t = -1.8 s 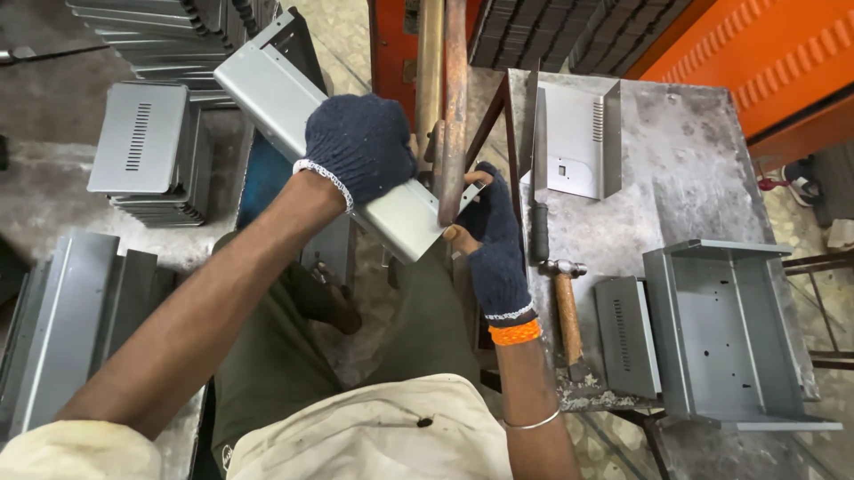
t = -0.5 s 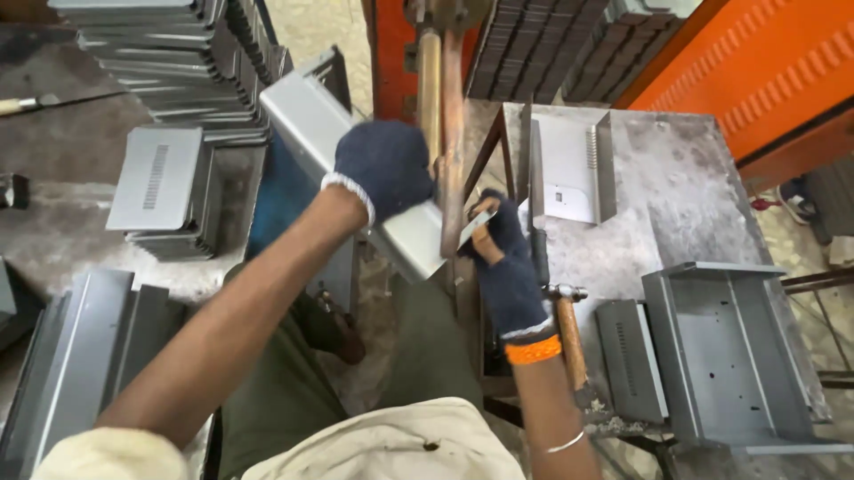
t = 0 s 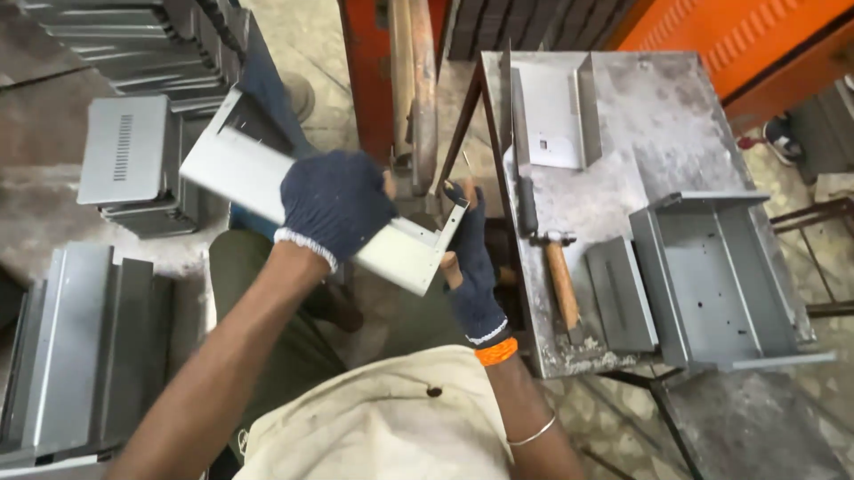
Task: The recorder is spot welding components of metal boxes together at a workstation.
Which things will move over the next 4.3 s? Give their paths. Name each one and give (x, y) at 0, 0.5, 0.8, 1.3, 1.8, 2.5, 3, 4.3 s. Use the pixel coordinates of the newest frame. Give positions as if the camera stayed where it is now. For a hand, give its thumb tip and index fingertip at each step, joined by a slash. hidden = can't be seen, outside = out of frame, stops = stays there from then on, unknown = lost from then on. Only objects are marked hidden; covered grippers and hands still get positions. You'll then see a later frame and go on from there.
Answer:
grey metal box with vented end: (320, 207) (559, 400) outside outside (754, 296) stops
flat file with black handle: (523, 157) (523, 157) (523, 157) (523, 157) (520, 167) (427, 242) (415, 250) (425, 236)
left hand: (387, 184)/(367, 197) (563, 354)/(520, 374) (666, 405)/(676, 365) (567, 353)/(565, 348) (397, 255)/(397, 282) (392, 116)/(410, 106) (394, 130)/(407, 144) (406, 81)/(421, 73)
right hand: (446, 249)/(472, 177) (630, 278)/(583, 314) outside (679, 274)/(710, 251) (512, 207)/(520, 202) (441, 344)/(433, 277) (424, 346)/(421, 308) (426, 286)/(417, 276)

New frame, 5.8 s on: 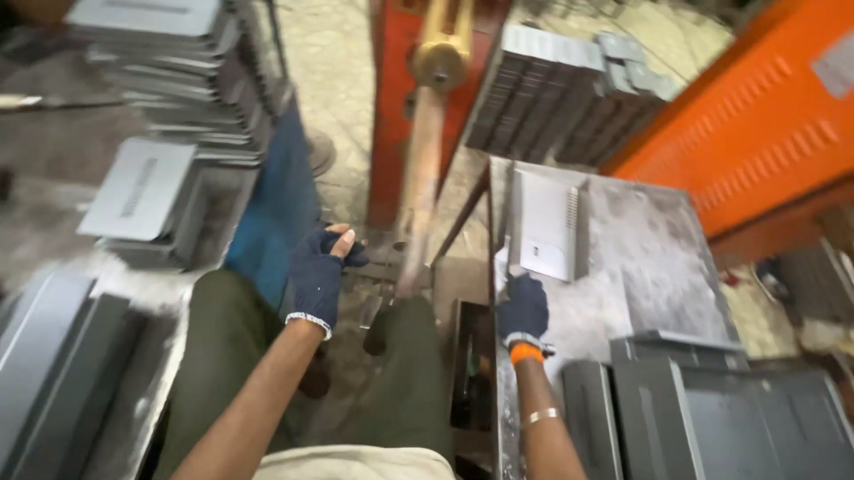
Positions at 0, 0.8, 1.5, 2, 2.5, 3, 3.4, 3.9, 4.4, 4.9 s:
flat file with black handle: (515, 247) (515, 290) (515, 335) stops
bent grey sheet-metal box body: (37, 367) outside (257, 151) (261, 125) (641, 233) (490, 282) (483, 277) (494, 277) (496, 238) (501, 232)
small vented metal end panel: (139, 189) (139, 189) (144, 171) (68, 151) (315, 354) (321, 274) (369, 298) (385, 282) (390, 255) (399, 236)
left hand: (361, 235)/(352, 230) outside (141, 160)/(81, 153) (52, 176)/(80, 165) (233, 270)/(281, 266) (316, 281)/(351, 273) (348, 295)/(380, 320) (382, 270)/(401, 281) (431, 346)/(374, 246) (433, 321)/(385, 222)
right hand: (504, 295)/(514, 279) (47, 365)/outside (263, 205)/(309, 174) (274, 212)/(319, 180) (623, 306)/(599, 291) (487, 337)/(474, 309) (457, 341)/(454, 321) (462, 339)/(454, 318) (474, 297)/(467, 272) (477, 272)/(480, 266)

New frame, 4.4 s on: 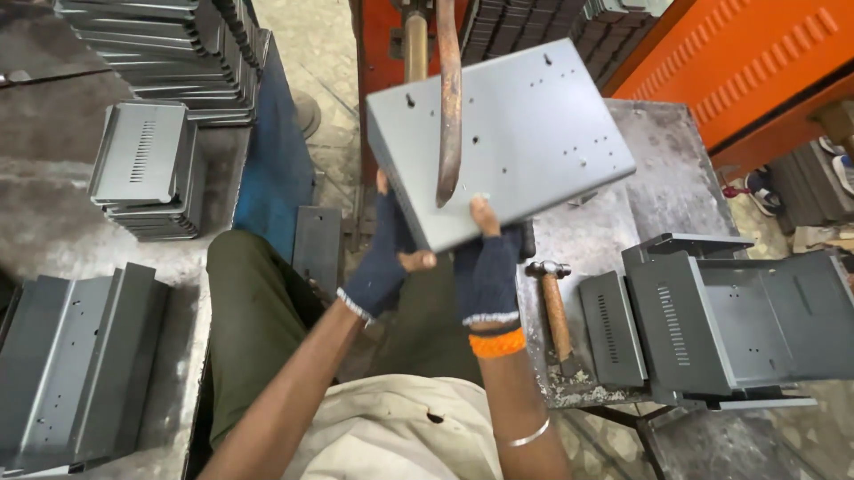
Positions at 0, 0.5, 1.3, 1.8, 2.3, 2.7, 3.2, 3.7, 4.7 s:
bent grey sheet-metal box body: (500, 144) (504, 138) (511, 150) (498, 164) (494, 148) (506, 156) (512, 162) (505, 139) (465, 135)
small vented metal end panel: (394, 180) (400, 161) (407, 168) (425, 239) (466, 241) (462, 253) (468, 262) (488, 244) (446, 236)
left hand: (444, 259)/(378, 170) (443, 237)/(385, 147) (439, 243)/(392, 150) (368, 173)/(368, 133) (393, 187)/(409, 169) (398, 187)/(415, 177) (399, 201)/(417, 194) (440, 221)/(429, 168) (397, 224)/(370, 168)
right hand: (482, 209)/(472, 188) (483, 182)/(485, 179) (475, 200)/(476, 187) (520, 221)/(528, 204) (539, 194)/(537, 183) (547, 218)/(545, 206) (553, 224)/(551, 214) (562, 191)/(559, 184) (528, 192)/(521, 183)

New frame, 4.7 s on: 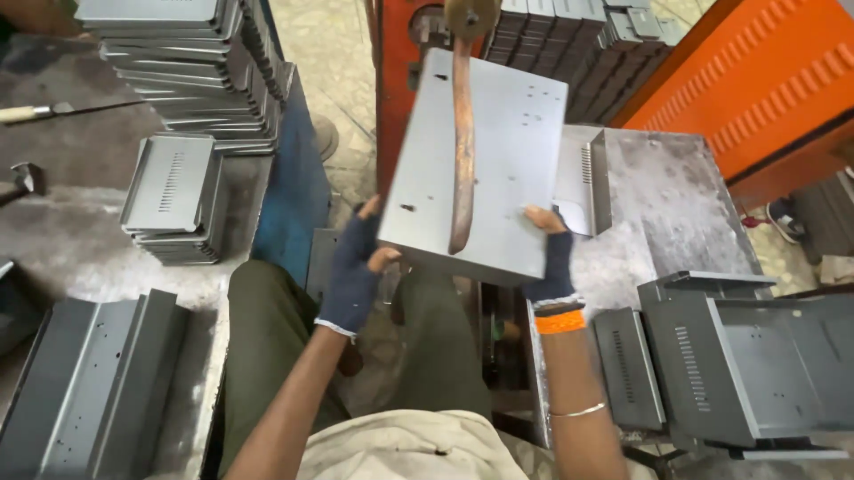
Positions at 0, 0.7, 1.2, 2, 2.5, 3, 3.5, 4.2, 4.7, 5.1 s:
bent grey sheet-metal box body: (474, 167) (427, 164) (479, 201) (521, 223) (535, 232) (531, 237) (530, 237) (529, 221) (525, 226) (533, 235)
small vented metal end panel: (456, 264) (398, 260) (439, 279) (424, 245) (424, 248) (422, 251) (423, 249) (425, 237) (422, 242) (429, 253)
left hand: (408, 253)/(382, 200) (341, 233)/(332, 203) (418, 243)/(377, 224) (443, 246)/(422, 189) (438, 252)/(425, 197) (437, 252)/(427, 197) (435, 245)/(426, 192) (445, 239)/(425, 180) (396, 182)/(431, 185) (395, 203)/(427, 193)
right hand: (537, 220)/(530, 211) (480, 210)/(472, 194) (526, 244)/(519, 237) (489, 194)/(502, 205) (495, 198)/(509, 212) (491, 200)/(506, 222) (480, 212)/(488, 220) (485, 202)/(493, 210) (480, 199)/(490, 209) (483, 208)/(496, 219)

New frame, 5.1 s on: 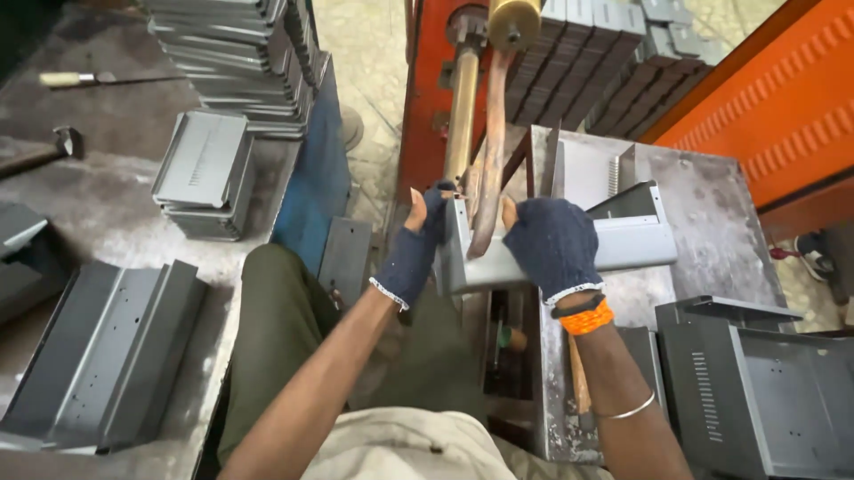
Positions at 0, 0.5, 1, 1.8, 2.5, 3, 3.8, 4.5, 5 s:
bent grey sheet-metal box body: (558, 244) (430, 316) (371, 172) (380, 166) (382, 166) (392, 163) (395, 175) (364, 304) (376, 313)
small vented metal end panel: (450, 248) (430, 336) (472, 256) hidden hidden hidden hidden (480, 314) (495, 315)
ball-peen hammer with wooden handle: (578, 369) (578, 369) (578, 369) (578, 369) (578, 369) (578, 369) (578, 369) (559, 359) (555, 419)
left hand: (422, 194)/(455, 188) (357, 252)/(375, 258) (449, 181)/(421, 192) (441, 178)/(428, 175) (441, 188)/(428, 185) (454, 162)/(433, 159) (447, 177)/(437, 171) (410, 263)/(396, 278) (426, 262)/(409, 281)
right hand: (510, 210)/(522, 223) (531, 296)/(523, 338) (470, 259)/(505, 192) (462, 252)/(497, 204) (466, 254)/(497, 211) (508, 222)/(506, 197) (498, 230)/(503, 208) (559, 342)/(559, 339) (556, 387)/(550, 397)

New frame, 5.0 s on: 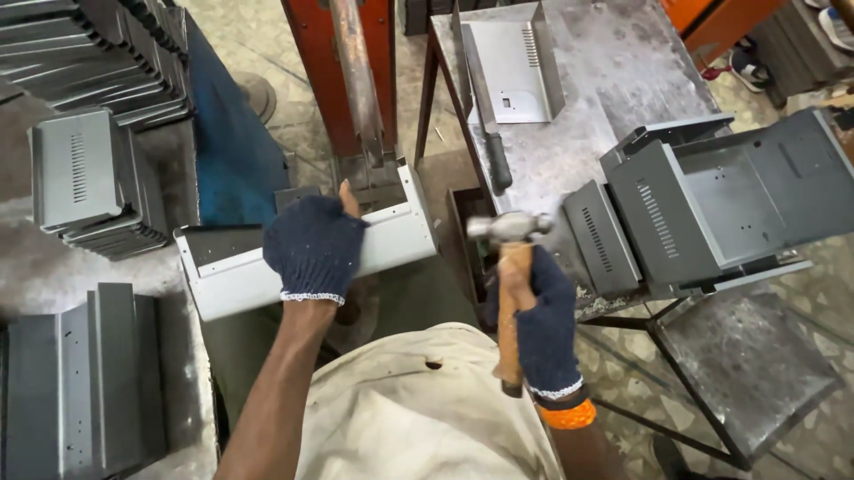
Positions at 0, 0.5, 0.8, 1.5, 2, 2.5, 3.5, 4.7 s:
bent grey sheet-metal box body: (307, 251) (315, 252) (318, 255) (481, 299) (789, 146) (798, 183) hidden hidden
small vented metal end panel: (420, 211) (426, 210) (431, 214) (646, 314) (840, 247) outside hidden hidden
ball-peen hammer with wooden handle: (511, 291) (502, 291) (512, 282) (535, 219) stops
bent grey sheet-metal box body: (77, 389) (77, 389) (77, 389) hidden hidden hidden (62, 353) outside
left hand: (346, 186)/(339, 213) (350, 187)/(344, 213) (353, 189)/(348, 216) (559, 278)/(524, 310) (663, 331)/(655, 316) (533, 252)/(529, 241) (52, 375)/outside (77, 182)/(118, 150)
right hand: (501, 260)/(498, 271) (480, 262)/(484, 278) (487, 264)/(494, 265) (634, 193)/(603, 238) outside (627, 190)/(635, 212) (89, 302)/outside (252, 62)/(282, 3)

